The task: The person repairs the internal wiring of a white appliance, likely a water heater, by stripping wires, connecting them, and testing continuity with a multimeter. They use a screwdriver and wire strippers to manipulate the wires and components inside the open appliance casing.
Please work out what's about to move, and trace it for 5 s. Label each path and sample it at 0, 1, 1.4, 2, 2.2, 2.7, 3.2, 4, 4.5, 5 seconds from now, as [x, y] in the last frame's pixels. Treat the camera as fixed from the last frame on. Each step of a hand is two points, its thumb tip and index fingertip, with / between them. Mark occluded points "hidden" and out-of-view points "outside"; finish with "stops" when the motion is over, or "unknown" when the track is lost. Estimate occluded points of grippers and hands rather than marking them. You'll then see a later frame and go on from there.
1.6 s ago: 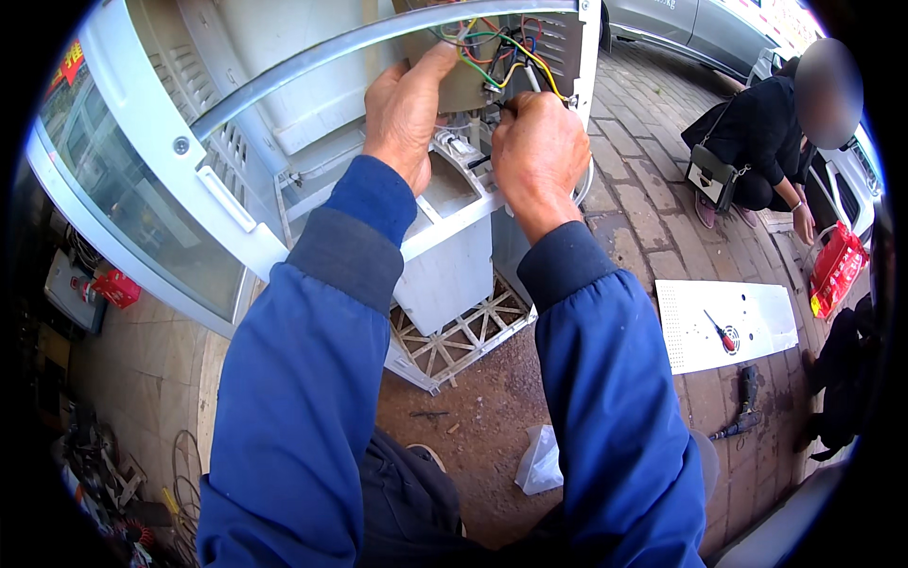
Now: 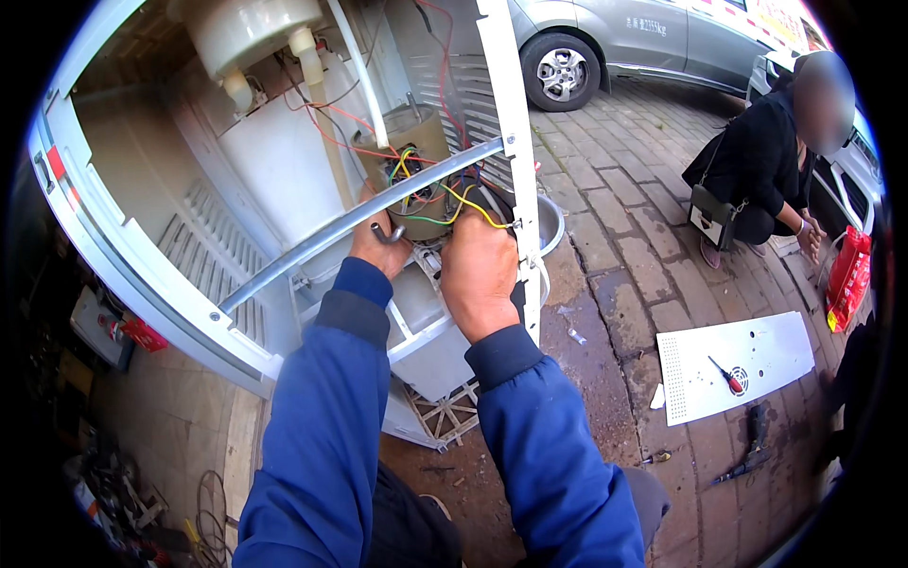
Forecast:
tan cylindrical heating tank: [410, 153] [417, 155] [428, 157] [439, 151] [433, 151] [442, 154] [438, 142] hidden hidden hidden
left hand: [377, 173]/[405, 168] [382, 175]/[398, 168] [386, 175]/[405, 169] [393, 180]/[410, 173] [390, 181]/[406, 175] [394, 184]/[410, 180] [397, 185]/[414, 181] unknown
right hand: [463, 234]/[467, 225] [471, 266]/[467, 258] [464, 259]/[469, 253] [441, 260]/[447, 259] [436, 259]/[443, 258] [436, 257]/[442, 252] [435, 250]/[439, 246] [651, 388]/[655, 390] [633, 365]/[636, 366] [650, 409]/[654, 410]

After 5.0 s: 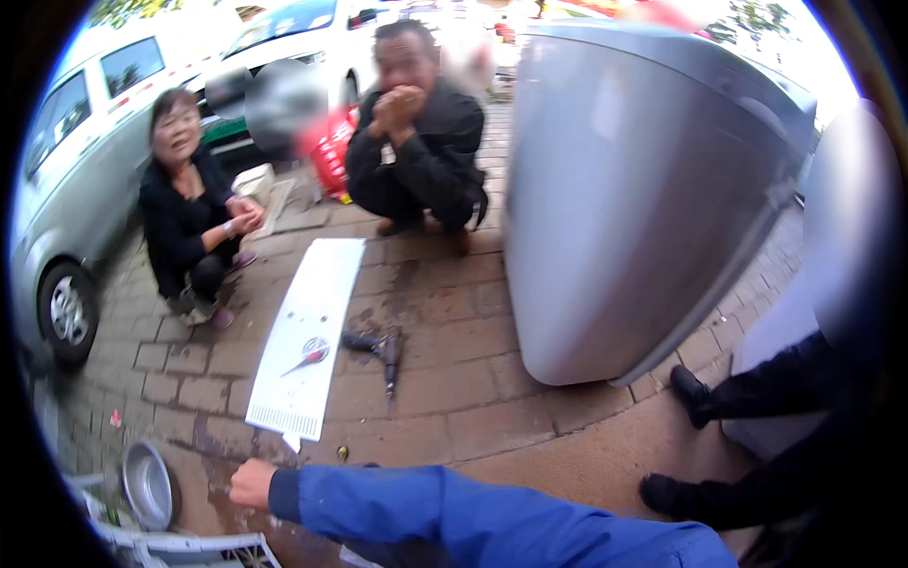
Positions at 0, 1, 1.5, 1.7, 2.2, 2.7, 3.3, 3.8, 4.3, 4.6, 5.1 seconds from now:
right hand: [246, 497]/[248, 493] [288, 509]/[294, 505] [277, 519]/[277, 515] [274, 508]/[277, 504] [291, 504]/[295, 501] [290, 513]/[294, 505] [287, 516]/[288, 507] [285, 521]/[285, 511] [282, 520]/[284, 511] [255, 525]/[253, 518] [176, 553]/[154, 518]

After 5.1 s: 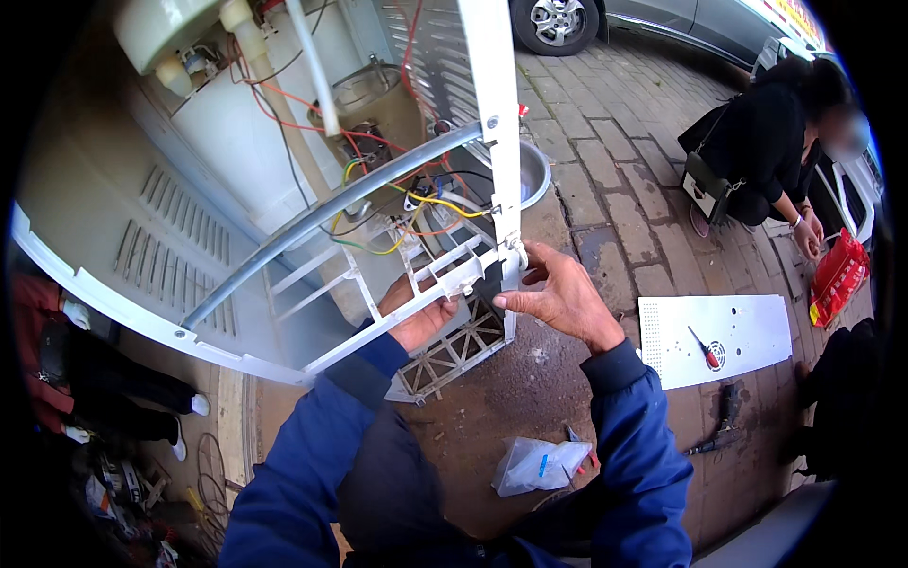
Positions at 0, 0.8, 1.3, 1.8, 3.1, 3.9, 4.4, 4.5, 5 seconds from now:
left hand: [433, 260]/[450, 254] [444, 261]/[464, 258] [437, 260]/[460, 255] [443, 268]/[462, 253] [421, 256]/[439, 248] [421, 245]/[424, 231] [443, 265]/[458, 249] [445, 265]/[460, 248] [458, 355]/[459, 354]
right hand: [498, 306]/[520, 247] [476, 296]/[501, 253] [474, 297]/[500, 252] [474, 299]/[501, 252] [481, 290]/[505, 248] [473, 296]/[499, 252] [477, 296]/[502, 252] [477, 296]/[503, 251] [541, 259]/[552, 237]

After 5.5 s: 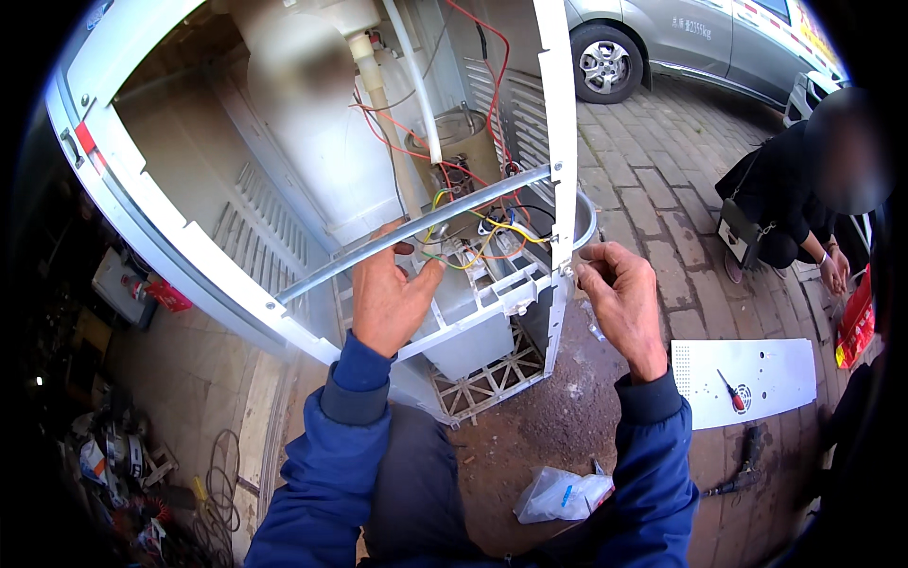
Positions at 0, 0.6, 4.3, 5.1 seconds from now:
beige rubber hose: [394, 153] [379, 166] hidden hidden
left hand: [427, 258]/[413, 230] [414, 258]/[411, 250] [603, 399]/[588, 386] [640, 392]/[627, 392]
right hand: [587, 269]/[587, 259] [585, 273]/[585, 267] [654, 413]/[658, 405] [692, 386]/[701, 370]

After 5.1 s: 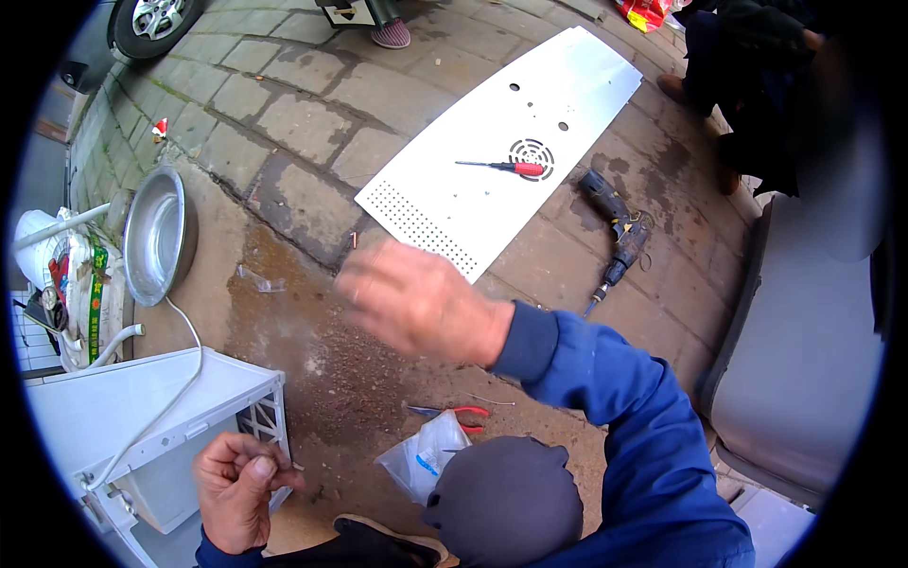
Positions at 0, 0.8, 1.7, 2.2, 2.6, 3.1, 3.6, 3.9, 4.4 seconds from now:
red-handled screwdriver: [508, 166] [254, 375] hidden hidden hidden hidden hidden hidden hidden
right hand: [381, 294]/[363, 265] [331, 350]/[294, 304] unknown

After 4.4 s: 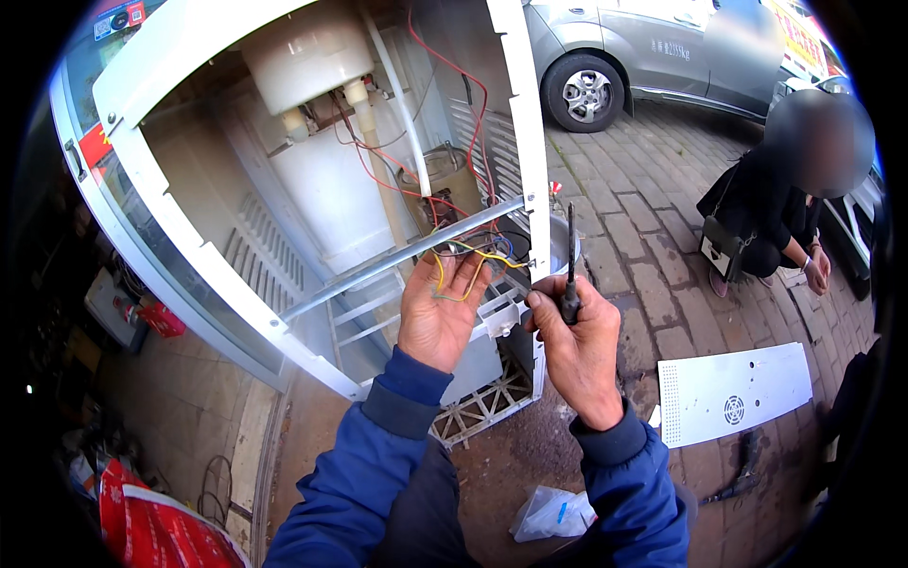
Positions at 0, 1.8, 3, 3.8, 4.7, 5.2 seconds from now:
red-handled screwdriver: [570, 277] [695, 423] stops
left hand: [439, 259]/[448, 247] [373, 244]/[388, 227] [498, 493]/[504, 458] [470, 504]/[474, 483] unknown
right hand: [535, 297]/[538, 296] [655, 464]/[665, 453] [631, 470]/[629, 436] [626, 531]/[628, 504] unknown

